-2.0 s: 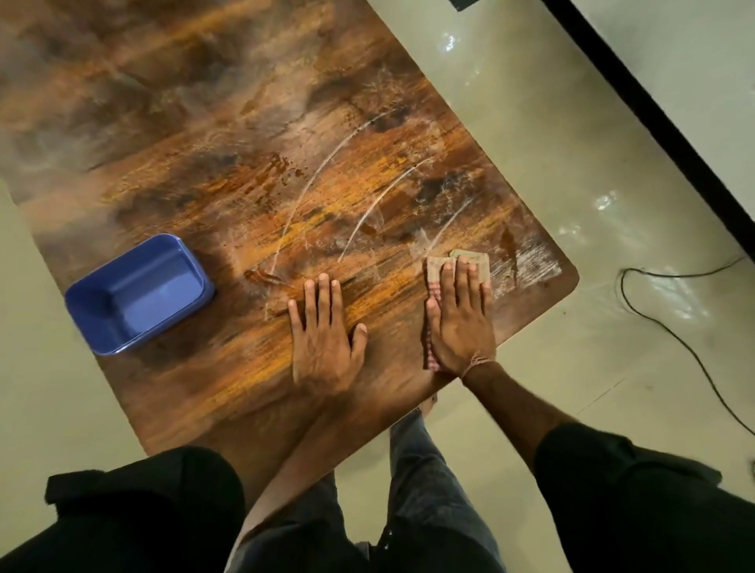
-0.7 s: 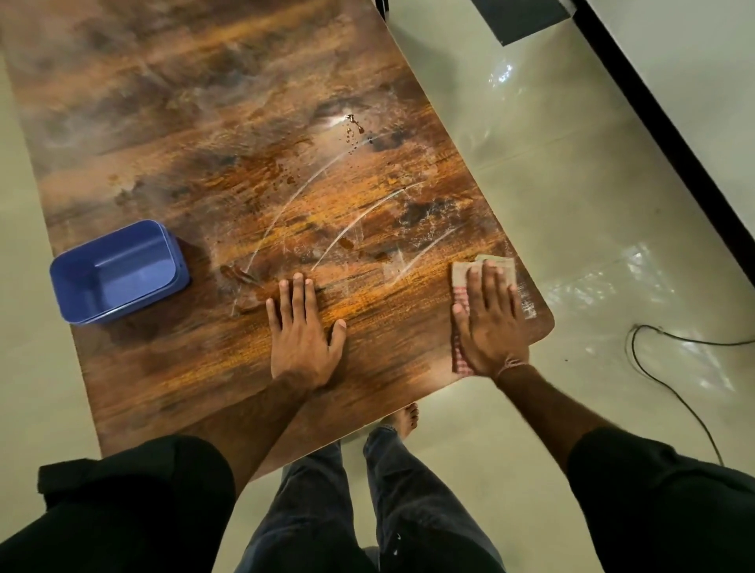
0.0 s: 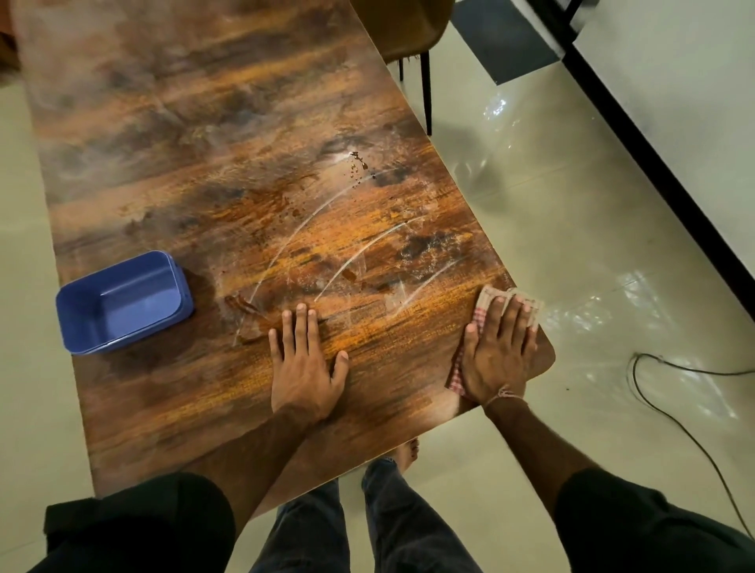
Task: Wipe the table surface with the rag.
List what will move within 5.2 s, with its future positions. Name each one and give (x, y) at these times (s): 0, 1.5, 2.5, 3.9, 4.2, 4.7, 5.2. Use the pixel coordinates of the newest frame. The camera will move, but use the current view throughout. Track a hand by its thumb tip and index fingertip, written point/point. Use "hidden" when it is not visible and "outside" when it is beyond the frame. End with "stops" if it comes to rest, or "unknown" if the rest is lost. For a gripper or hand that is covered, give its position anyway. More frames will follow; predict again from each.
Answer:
beige rag with red checked border: (495, 339) (495, 329) (512, 328) (390, 349) (476, 290) (399, 339) (356, 336)
left hand: (341, 349)/(307, 312) (341, 349)/(307, 312) (342, 347)/(308, 310) (342, 350)/(308, 313) (342, 348)/(307, 311) (343, 349)/(309, 312) (319, 344)/(289, 311)
right hand: (473, 327)/(501, 302) (475, 314)/(499, 289) (493, 314)/(520, 290) (368, 351)/(371, 313) (454, 283)/(465, 250) (376, 342)/(376, 303) (335, 338)/(336, 300)

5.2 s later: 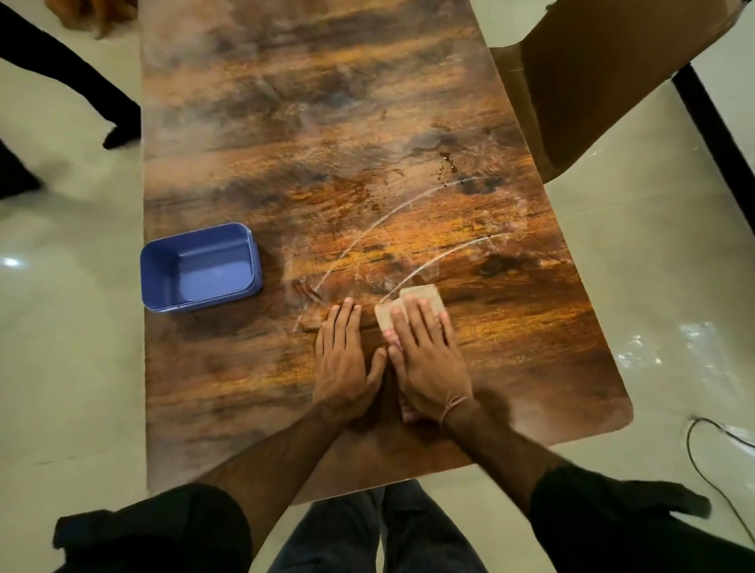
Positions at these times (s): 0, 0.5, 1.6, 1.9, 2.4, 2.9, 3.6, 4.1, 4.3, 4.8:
beige rag with red checked border: (418, 347) (385, 333) (373, 287) (350, 321) (346, 319) (360, 291) (374, 258) (375, 260) (369, 276) (397, 244)
left hand: (379, 348)/(354, 307) (318, 326)/(294, 292) (297, 300)/(290, 268) (296, 293)/(292, 259) (300, 287)/(296, 253) (300, 283)/(294, 253) (297, 282)/(292, 251) (299, 283)/(294, 251) (307, 280)/(297, 247) (324, 268)/(306, 233)
right hand: (396, 345)/(403, 306) (363, 332)/(369, 294) (349, 286)/(351, 251) (325, 324)/(322, 289) (320, 324)/(319, 290) (322, 300)/(322, 264) (344, 254)/(350, 219) (344, 256)/(348, 221) (338, 283)/(331, 252) (370, 246)/(365, 215)

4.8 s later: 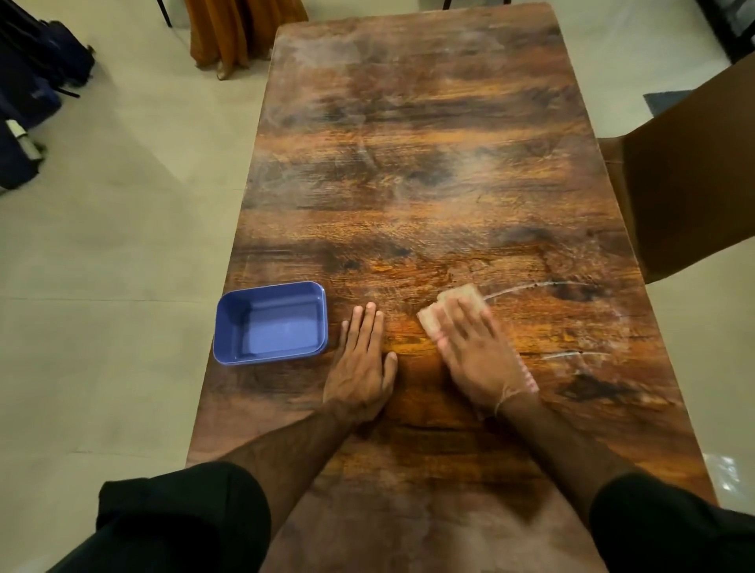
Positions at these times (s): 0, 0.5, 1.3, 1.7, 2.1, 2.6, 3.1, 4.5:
beige rag with red checked border: (474, 343) (481, 336) (392, 336) (393, 323) (446, 308) (489, 326) (518, 333) (617, 349)
left hand: (392, 352)/(379, 309) (399, 349)/(377, 311) (374, 368)/(354, 331) (375, 371)/(354, 331) (376, 371)/(357, 331) (413, 342)/(402, 300) (445, 323)/(426, 282) (446, 324)/(424, 283)
right hand: (445, 339)/(444, 303) (454, 325)/(458, 292) (363, 340)/(355, 309) (366, 323)/(362, 292) (417, 297)/(422, 267) (464, 314)/(473, 282) (492, 323)/(495, 290) (589, 337)/(590, 301)

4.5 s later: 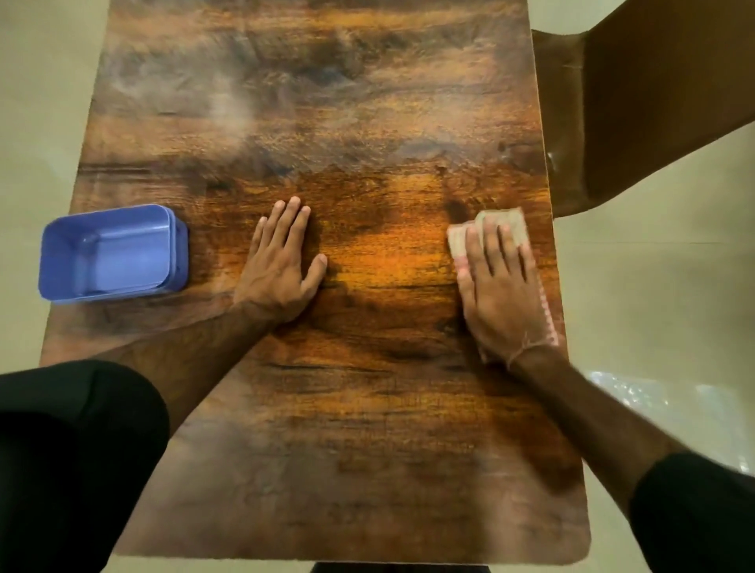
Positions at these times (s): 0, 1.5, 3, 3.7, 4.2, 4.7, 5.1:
beige rag with red checked border: (501, 280) (492, 184) (511, 365) (504, 296) (505, 221) (485, 94) (483, 36)
left hand: (321, 255)/(301, 207) (319, 252)/(298, 204) (341, 294)/(317, 253) (437, 290)/(407, 250) (445, 267)/(402, 250) (437, 169)/(389, 157) (433, 133)/(385, 120)
right hand: (473, 267)/(482, 226) (463, 167)/(476, 130) (475, 351)/(487, 303) (472, 297)/(463, 252) (476, 233)/(456, 196) (457, 103)/(438, 71) (454, 41)/(438, 10)

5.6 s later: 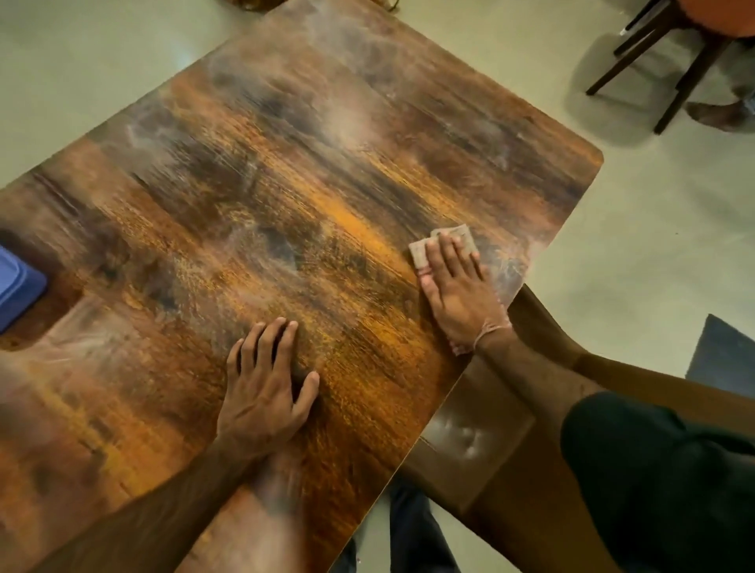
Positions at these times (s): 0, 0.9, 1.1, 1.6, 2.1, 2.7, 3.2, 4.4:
beige rag with red checked border: (458, 285) (468, 265) (472, 257) (437, 270) (380, 288) (303, 352) (277, 328) (236, 262)
left hand: (311, 375)/(289, 327) (310, 362)/(271, 316) (294, 356)/(242, 321) (282, 354)/(224, 326) (215, 373)/(154, 362) (214, 372)/(155, 357) (210, 373)/(155, 357) (207, 367)/(158, 352)
right hand: (428, 275)/(436, 239) (439, 265)/(436, 227) (439, 248)/(449, 215) (404, 264)/(413, 226) (346, 285)/(351, 245) (270, 363)/(257, 319) (243, 338)/(231, 296) (202, 276)/(184, 241)

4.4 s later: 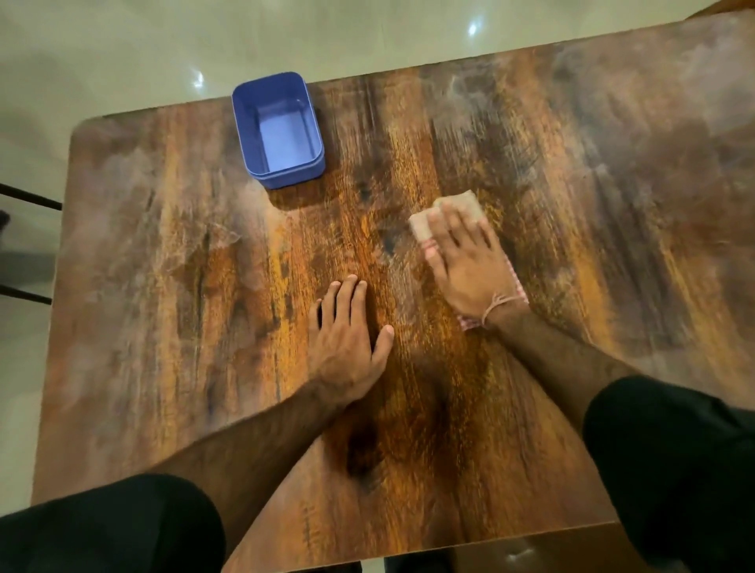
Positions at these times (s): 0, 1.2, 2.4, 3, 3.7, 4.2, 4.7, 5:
beige rag with red checked border: (465, 256) (424, 273) (556, 315) (529, 359) (407, 449) (375, 475) (438, 461) (494, 450)
left hand: (385, 324)/(358, 282) (343, 280)/(316, 236) (342, 280)/(314, 237) (334, 299)/(309, 258) (323, 368)/(298, 320) stops
right hand: (432, 249)/(437, 209) (395, 269)/(395, 228) (529, 298)/(550, 261) (495, 345)/(507, 300) (372, 435)/(389, 386) (340, 465)/(355, 415) (406, 451)/(418, 400) (461, 425)/(490, 382)

